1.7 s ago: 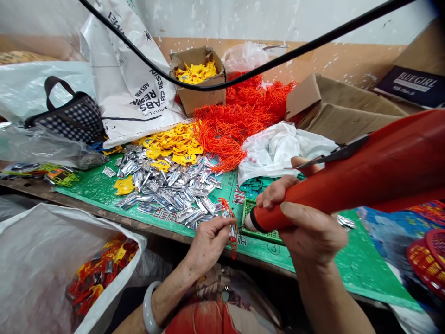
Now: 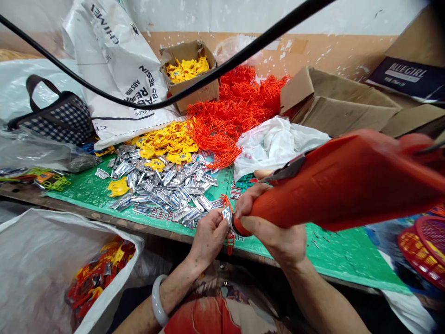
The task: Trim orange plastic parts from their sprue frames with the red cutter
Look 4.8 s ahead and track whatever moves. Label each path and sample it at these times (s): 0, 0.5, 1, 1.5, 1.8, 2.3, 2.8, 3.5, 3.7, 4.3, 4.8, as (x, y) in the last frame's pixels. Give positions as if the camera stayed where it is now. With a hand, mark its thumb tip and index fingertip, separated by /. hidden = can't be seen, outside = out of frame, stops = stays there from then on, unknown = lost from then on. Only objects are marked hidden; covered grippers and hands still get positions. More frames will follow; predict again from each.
red electric screwdriver-like tool: hidden hidden (322, 191) hidden hidden (383, 158) (377, 102) (350, 88) stops
orange plastic frame with green insert: (229, 225) (229, 225) (228, 221) (233, 219) (236, 218) (242, 216) (239, 215) (248, 244) (228, 242) (186, 229) (193, 218)
right hand: (236, 216)/(247, 213) (235, 219)/(248, 224) (234, 218)/(245, 214) (302, 215)/(319, 210) (321, 212)/(348, 205) (293, 171)/(304, 170) (300, 173)/(338, 149) (253, 229)/(246, 224) (231, 208)/(225, 209) (203, 209)/(206, 206) (209, 203)/(211, 203)

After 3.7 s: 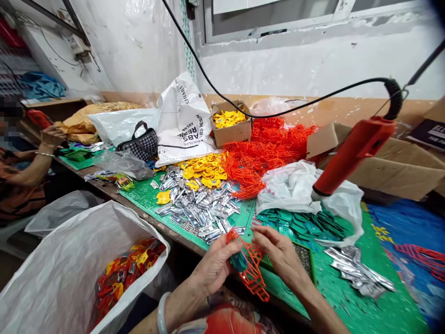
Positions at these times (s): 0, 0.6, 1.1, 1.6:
orange plastic frame with green insert: (247, 263) (212, 242) (219, 234) (232, 228)
left hand: (244, 242)/(247, 234) (210, 225)/(212, 221) (216, 219)/(217, 215) (232, 214)/(230, 209)
right hand: (253, 233)/(247, 234) (226, 231)/(229, 229) (233, 225)/(235, 226) (245, 236)/(240, 216)

